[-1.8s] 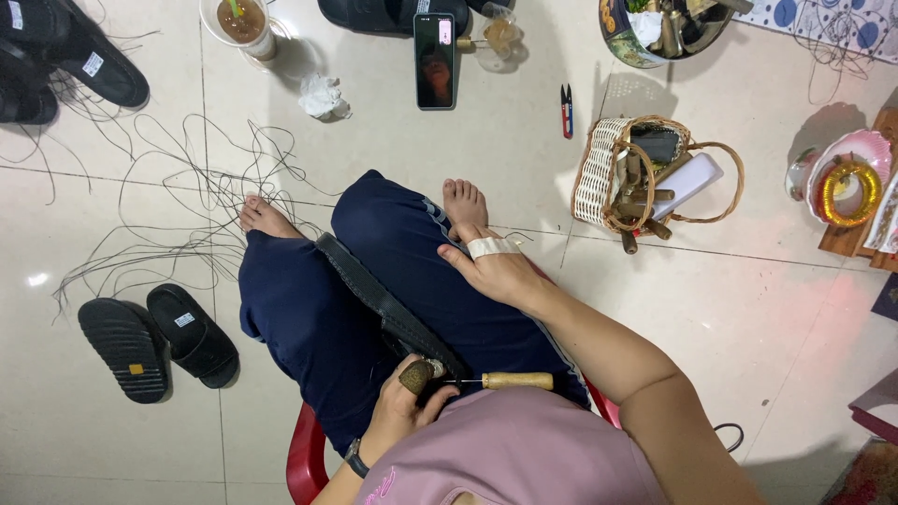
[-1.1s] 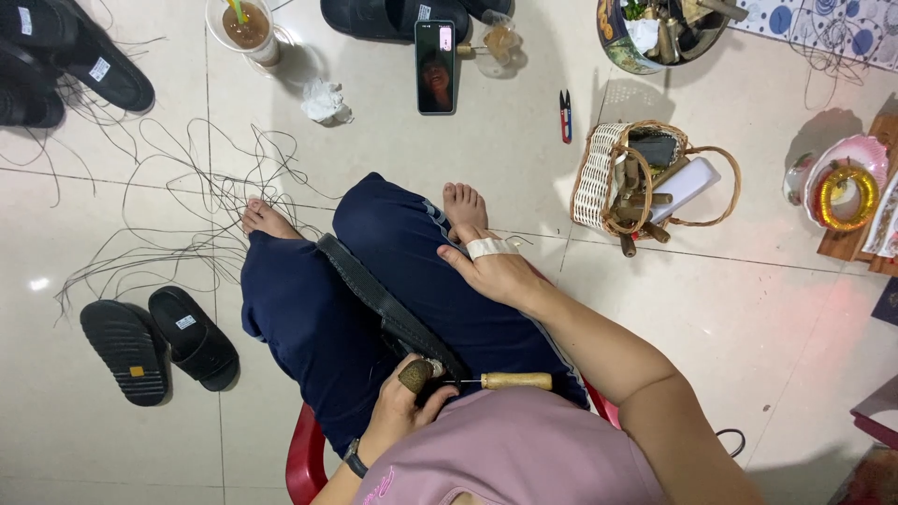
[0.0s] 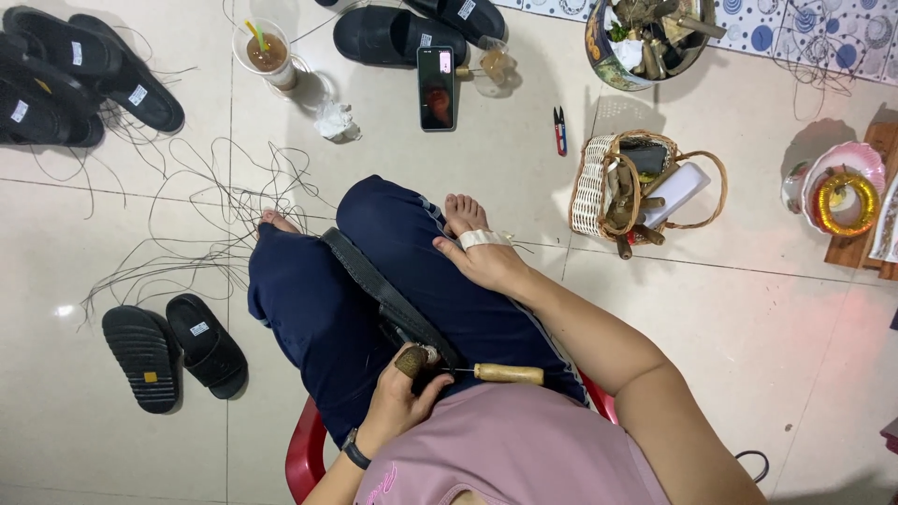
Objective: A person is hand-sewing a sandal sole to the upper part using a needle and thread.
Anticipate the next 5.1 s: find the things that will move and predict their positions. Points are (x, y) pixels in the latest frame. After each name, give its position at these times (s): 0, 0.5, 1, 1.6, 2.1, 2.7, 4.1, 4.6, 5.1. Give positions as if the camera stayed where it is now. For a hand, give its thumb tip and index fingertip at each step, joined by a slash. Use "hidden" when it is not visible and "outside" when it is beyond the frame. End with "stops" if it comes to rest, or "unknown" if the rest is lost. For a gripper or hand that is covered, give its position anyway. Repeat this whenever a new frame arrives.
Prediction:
right hand: (438, 240)/(447, 197) (438, 241)/(448, 197) (439, 242)/(446, 199) (439, 240)/(447, 201) (440, 240)/(448, 202) (441, 242)/(446, 205) (432, 246)/(445, 244) (432, 245)/(443, 240) (425, 241)/(439, 235)

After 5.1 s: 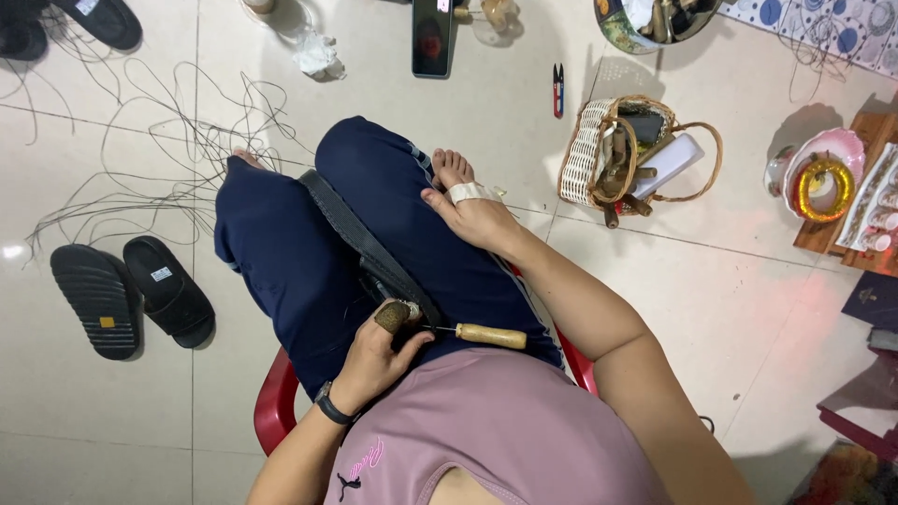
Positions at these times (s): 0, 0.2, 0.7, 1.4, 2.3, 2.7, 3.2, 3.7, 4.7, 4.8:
black slide sandal: (372, 254) (369, 251) (369, 250) (371, 252) (375, 267) (375, 267) (375, 267) (375, 267) (373, 273) (375, 275)
wooden-handled sewing awl: (485, 335) (485, 335) (485, 335) (485, 335) (452, 324) (445, 332) (440, 330) (442, 322) (483, 327) (468, 336)
left hand: (432, 334)/(419, 319) (432, 335)/(417, 321) (432, 335)/(418, 321) (434, 334)/(419, 319) (261, 369)/(231, 330) (413, 350)/(413, 355) (345, 401)/(336, 392) (403, 351)/(388, 355) (432, 337)/(418, 325) (428, 350)/(406, 329)
right hand: (414, 186)/(428, 183) (415, 186)/(428, 181) (416, 184)/(427, 177) (417, 187)/(427, 182) (461, 336)/(448, 323) (449, 338)/(440, 324) (448, 337)/(437, 328) (451, 331)/(439, 323) (507, 336)/(472, 323) (457, 352)/(452, 347)

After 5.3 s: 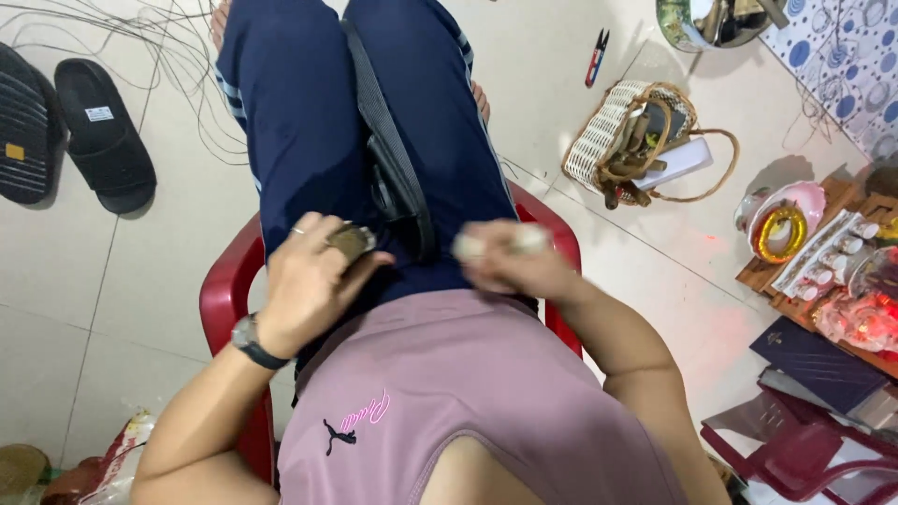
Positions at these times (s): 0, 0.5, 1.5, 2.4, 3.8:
wooden-handled sewing awl: (491, 252) (456, 247) (495, 235) hidden hidden
right hand: (486, 270)/(494, 261) (458, 252)/(445, 231) (489, 245)/(487, 224) (455, 251)/(441, 234) (428, 277)/(416, 273)

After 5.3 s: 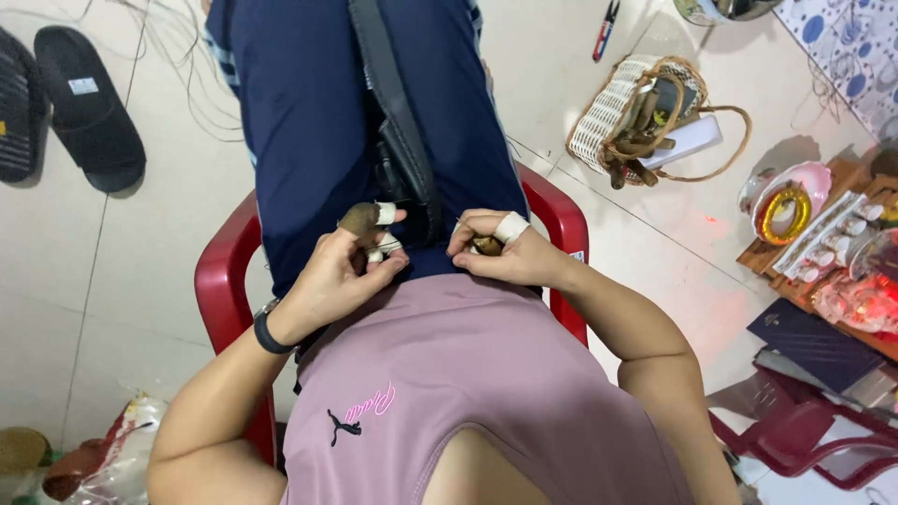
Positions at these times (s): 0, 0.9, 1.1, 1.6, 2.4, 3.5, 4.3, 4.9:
black slide sandal: (400, 129) (400, 129) (400, 129) (400, 129) (400, 129) (400, 118) (401, 109) (403, 122)
wooden-handled sewing awl: (484, 244) (486, 239) (670, 196) (572, 209) (445, 226) (456, 214) stops
left hand: (400, 261)/(402, 211) (394, 243)/(377, 221) (190, 189)/(164, 190) (392, 242)/(409, 263) (292, 204)/(270, 213) (443, 227)/(422, 206) (443, 226)/(421, 201) (443, 225)/(423, 195)
right hand: (452, 262)/(453, 258) (463, 250)/(472, 247) (740, 127)/(714, 136) (456, 226)/(427, 217) (475, 228)/(441, 217) (487, 226)/(456, 208) (496, 241)/(461, 206) (489, 227)/(454, 209)

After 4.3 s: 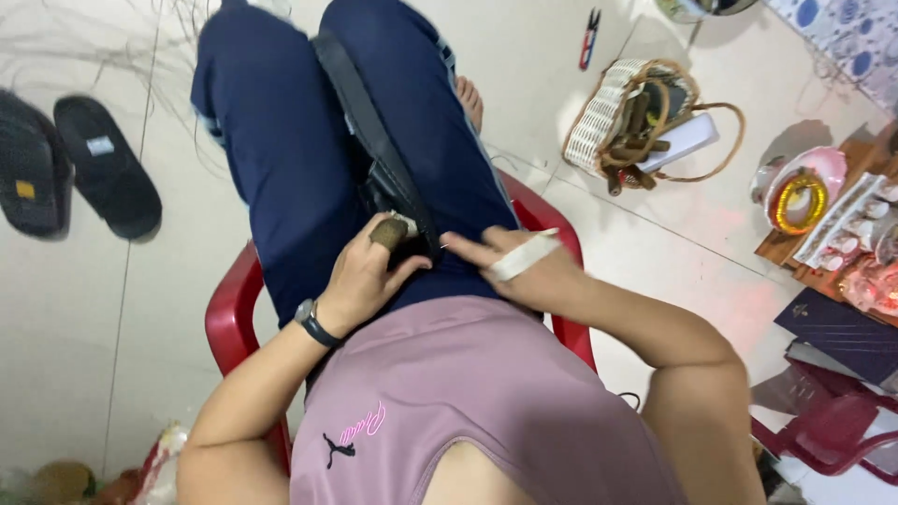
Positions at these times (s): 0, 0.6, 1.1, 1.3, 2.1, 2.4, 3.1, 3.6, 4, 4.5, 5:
black slide sandal: (379, 151) (383, 163) (379, 163) (373, 166) (377, 169) (373, 166) (381, 173) (381, 173) (380, 157) stops
wooden-handled sewing awl: (443, 245) (443, 247) (430, 249) (433, 245) (452, 256) (460, 261) (546, 235) (512, 239) (507, 230) (502, 231) (496, 229)
left hand: (430, 257)/(407, 235) (430, 256)/(408, 230) (428, 254)/(410, 227) (420, 252)/(405, 254) (434, 258)/(423, 241) (431, 274)/(414, 240) (112, 265)/(89, 267) (357, 260)/(346, 229) (450, 277)/(438, 242) stops
right hand: (484, 266)/(446, 236) (476, 253)/(440, 239) (448, 250)/(433, 244) (452, 253)/(441, 244) (511, 266)/(459, 240) (446, 273)/(428, 245) (528, 242)/(542, 221) (495, 242)/(496, 219) (492, 235)/(489, 209) (486, 237)/(480, 211) (481, 239)/(476, 215)

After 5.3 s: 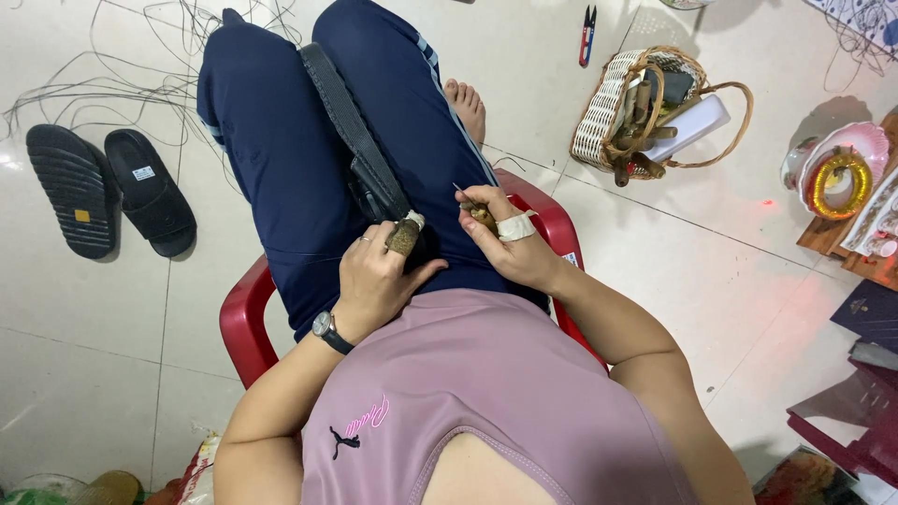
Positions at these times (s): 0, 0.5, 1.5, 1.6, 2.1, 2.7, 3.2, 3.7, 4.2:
black slide sandal: (362, 149) (351, 146) (297, 200) (295, 198) (311, 189) (293, 234) (293, 242) (280, 247) (292, 245)
wooden-handled sewing awl: (478, 213) (478, 215) hidden hidden (383, 272) hidden hidden hidden (394, 270)
left hand: (440, 259)/(417, 228) (423, 251)/(401, 218) (349, 300)/(316, 246) (347, 301)/(319, 247) (372, 292)/(351, 245) (368, 315)/(346, 268) (366, 307)/(347, 271) (359, 310)/(332, 270) (300, 332)/(306, 325)
right hand: (466, 221)/(459, 200) (464, 225)/(455, 202) (393, 275)/(344, 274) (395, 275)/(345, 274) (400, 271)/(356, 257) (404, 282)/(387, 255) (421, 280)/(387, 265) (388, 277)/(363, 267) (403, 282)/(388, 265)

